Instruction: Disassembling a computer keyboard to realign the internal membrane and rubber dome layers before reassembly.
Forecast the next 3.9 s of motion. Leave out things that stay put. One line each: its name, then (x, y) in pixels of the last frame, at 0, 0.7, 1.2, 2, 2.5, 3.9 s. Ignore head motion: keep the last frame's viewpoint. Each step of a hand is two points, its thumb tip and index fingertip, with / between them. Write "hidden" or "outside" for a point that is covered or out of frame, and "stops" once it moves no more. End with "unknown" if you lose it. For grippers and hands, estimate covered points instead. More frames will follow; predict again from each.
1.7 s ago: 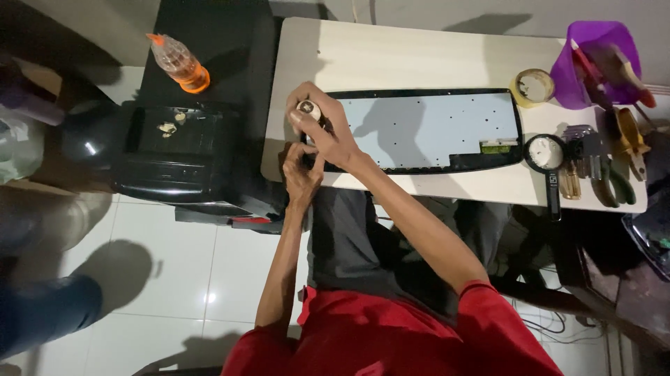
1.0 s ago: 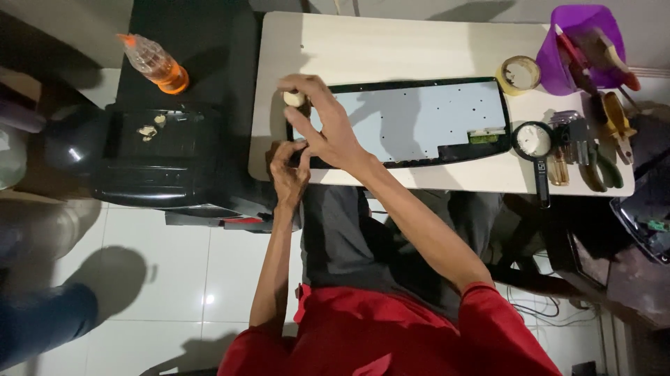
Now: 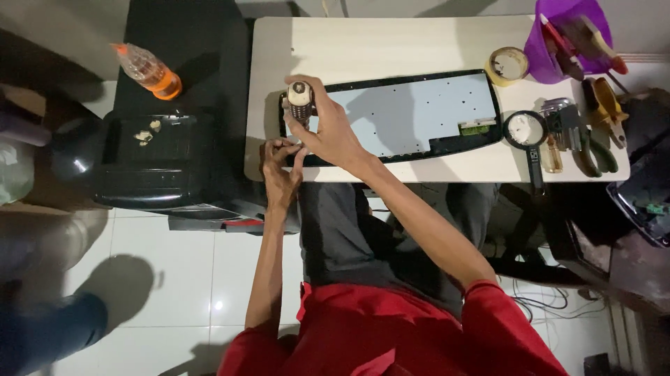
American flag patterned screwdriver: (300, 107) (331, 94) (483, 93) (581, 154) (538, 126) (523, 127)
gray metal backplate: (392, 118) (392, 118) (392, 118) (392, 118) (413, 109) (405, 109)
left hand: (308, 149)/(301, 147) (306, 145)/(300, 142) (429, 132)/(429, 127) (502, 133)/(512, 128) (409, 112)/(394, 85) (397, 76)/(394, 78)
right hand: (288, 114)/(288, 74) (314, 111)/(318, 90) (475, 114)/(461, 107) (569, 169)/(549, 163) (509, 146)/(521, 144) (489, 148)/(510, 142)

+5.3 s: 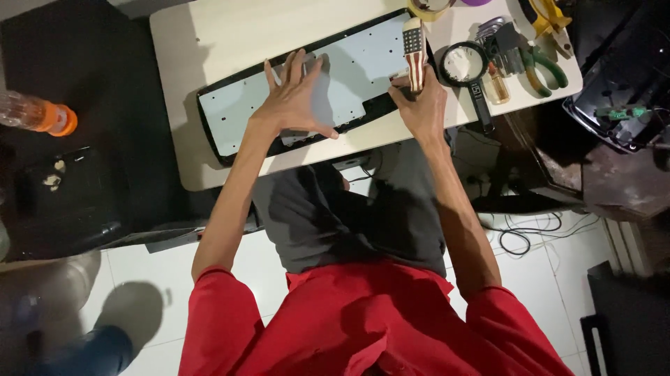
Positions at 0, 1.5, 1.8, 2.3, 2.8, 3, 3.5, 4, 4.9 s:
American flag patterned screwdriver: (415, 59) (409, 41) (402, 28) (436, 44) (436, 57) (434, 56) (431, 56) stops
gray metal backplate: (327, 86) (331, 68) (324, 58) (321, 41) (297, 18) (258, 25) (183, 33) (200, 33) outside
left hand: (330, 140)/(319, 57) (319, 100)/(319, 53) (315, 87)/(317, 44) (309, 67)/(314, 41) (281, 39)/(288, 22) (254, 17)/outside outside (210, 4)/(213, 3) (272, 54)/outside
right hand: (393, 90)/(406, 72) (388, 67)/(396, 49) (387, 53)/(398, 36) (407, 59)/(415, 56) (407, 73)/(416, 72) (406, 74)/(415, 80) (405, 76)/(413, 76) stops

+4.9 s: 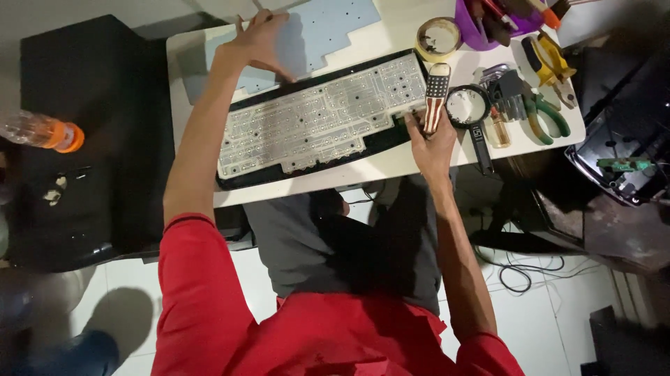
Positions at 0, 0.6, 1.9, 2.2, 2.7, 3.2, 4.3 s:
gray metal backplate: (298, 40) (290, 47) (252, 65) stops
clear circuit membrane sheet: (322, 118) (322, 118) (311, 122) (309, 121) (313, 118) (307, 112) (275, 107)
left hand: (284, 82)/(287, 15) (290, 83)/(283, 21) (338, 89)/(338, 77) (336, 86)/(337, 79) (337, 79)/(338, 79) (318, 85)/(321, 75) (236, 78)/(239, 75)

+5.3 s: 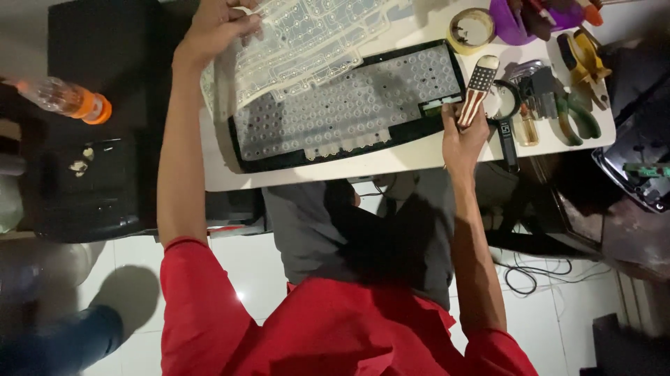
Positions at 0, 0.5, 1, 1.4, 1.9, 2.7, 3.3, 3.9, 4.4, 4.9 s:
clear circuit membrane sheet: (301, 40) (313, 22) (314, 21) (315, 26) (304, 36) stops
translucent rubber dome sheet: (345, 108) (345, 108) (345, 108) (345, 108) (345, 108) (358, 96) (395, 93) (423, 95) (442, 89) (467, 85)
left hand: (254, 25)/(255, 4) (267, 10)/outside (269, 13)/outside (272, 10)/(270, 2) (340, 84)/(345, 62) (411, 60)/(429, 41) (430, 59)/(441, 53) (411, 83)/(411, 80) (403, 73)/(404, 71) (380, 64)/(389, 59)

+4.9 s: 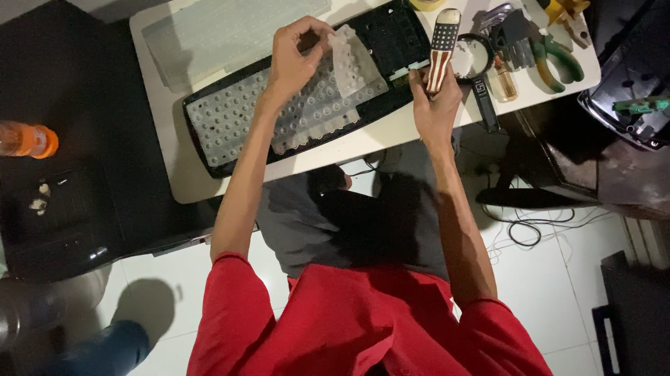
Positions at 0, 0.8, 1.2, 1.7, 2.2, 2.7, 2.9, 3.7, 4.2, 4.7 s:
American flag patterned screwdriver: (442, 52) (442, 52) (441, 52) (437, 52) (437, 48) (425, 43) (428, 42) (430, 46) stops
translucent rubber dome sheet: (314, 94) (307, 84) (290, 84) (278, 94) (276, 101) (276, 104) (277, 106) (273, 108) (235, 118) (205, 120)
left hand: (328, 42)/(336, 35) (285, 42)/(281, 20) (250, 44)/(251, 20) (236, 67)/(236, 45) (227, 114)/(233, 93) (245, 129)/(246, 126) (247, 131)/(249, 119) (225, 131)/(229, 128) (178, 133)/(183, 122) (169, 125)/(147, 121)
right hand: (412, 73)/(419, 76) (414, 73)/(421, 67) (411, 72)/(419, 67) (408, 73)/(416, 70) (408, 70)/(416, 71) (403, 61)/(414, 78) stops

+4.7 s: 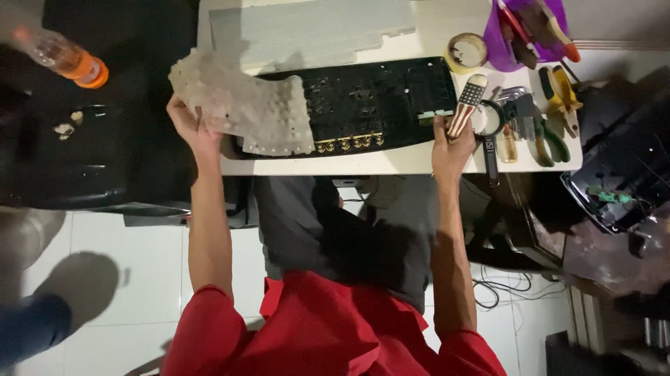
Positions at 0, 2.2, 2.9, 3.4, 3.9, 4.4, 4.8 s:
American flag patterned screwdriver: (466, 107) (471, 104) (469, 111) (469, 108) (484, 104) (477, 92) (481, 101)
translucent rubber dome sheet: (249, 107) hidden hidden (311, 36) stops
black keyboard casing: (337, 109) (337, 109) (337, 109) (337, 109) (353, 109) (348, 110) (344, 116)
right hand: (443, 113)/(447, 126) (447, 112)/(452, 126) (440, 123)/(447, 125) (440, 120)/(448, 122) (471, 113)/(458, 126) (461, 112)/(474, 112) (467, 114)/(478, 120)

